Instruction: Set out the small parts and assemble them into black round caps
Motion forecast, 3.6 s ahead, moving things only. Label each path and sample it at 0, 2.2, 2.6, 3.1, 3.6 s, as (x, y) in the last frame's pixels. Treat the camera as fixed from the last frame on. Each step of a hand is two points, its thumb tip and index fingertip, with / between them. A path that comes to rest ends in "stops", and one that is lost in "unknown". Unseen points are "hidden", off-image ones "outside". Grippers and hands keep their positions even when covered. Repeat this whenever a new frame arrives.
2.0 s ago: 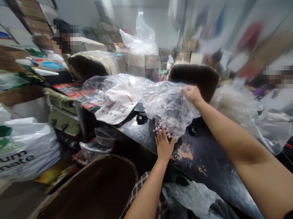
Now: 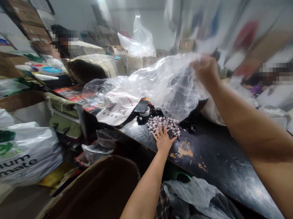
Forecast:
large clear plastic bag: (173, 86) (200, 120) (212, 98) (207, 100) (218, 103)
right hand: (190, 61)/(192, 67) (242, 118)/(232, 118) (228, 73)/(225, 77) (231, 57)/(221, 66) (263, 52)/(247, 63)

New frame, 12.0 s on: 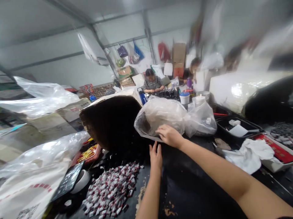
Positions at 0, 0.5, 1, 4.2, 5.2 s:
large translucent bag with beige contents: (161, 119) (166, 118) (184, 117) hidden hidden
left hand: (160, 145)/(157, 140) (167, 150)/(161, 141) (162, 131)/(156, 125) unknown
right hand: (160, 136)/(156, 132) (170, 120)/(171, 119) (184, 131)/(184, 125) unknown

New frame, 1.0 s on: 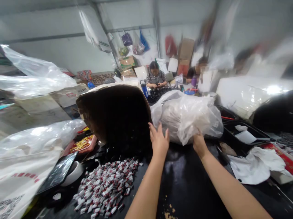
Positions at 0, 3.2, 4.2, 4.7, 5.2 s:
large translucent bag with beige contents: (190, 117) hidden hidden hidden (193, 123)

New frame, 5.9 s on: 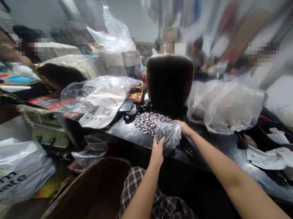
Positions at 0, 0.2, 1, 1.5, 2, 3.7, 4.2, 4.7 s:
small clear bag of metal springs: (168, 135) (165, 134) (167, 129) (169, 125) (165, 129) (167, 118) (163, 125) (158, 133)
left hand: (163, 135)/(159, 132) (160, 134)/(157, 130) (161, 125)/(162, 124) (160, 120)/(163, 118) (156, 124)/(160, 121) (158, 113)/(161, 111) unknown
right hand: (172, 128)/(170, 124) (171, 126)/(168, 122) (180, 131)/(180, 129) (180, 130)/(181, 125) (175, 138)/(181, 124) (179, 122)/(180, 119) (161, 140)/(165, 126) (178, 138)/(173, 130)

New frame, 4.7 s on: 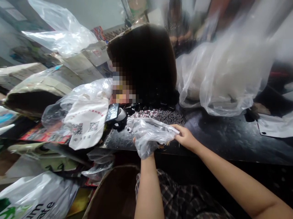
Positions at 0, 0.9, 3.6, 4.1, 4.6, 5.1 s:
small clear bag of metal springs: (150, 135) (173, 119) (193, 136) (182, 137) (179, 135) (178, 140)
handful of small metal springs: hidden hidden hidden hidden (167, 108) (159, 109)
left hand: (141, 130)/(146, 127) (146, 129)/(153, 123) (178, 134)/(177, 129) (161, 138)/(167, 136) (161, 140)/(164, 135) (177, 148)/(175, 139)
right hand: (175, 134)/(167, 126) (194, 91)/(189, 92) (175, 133)/(175, 134) unknown

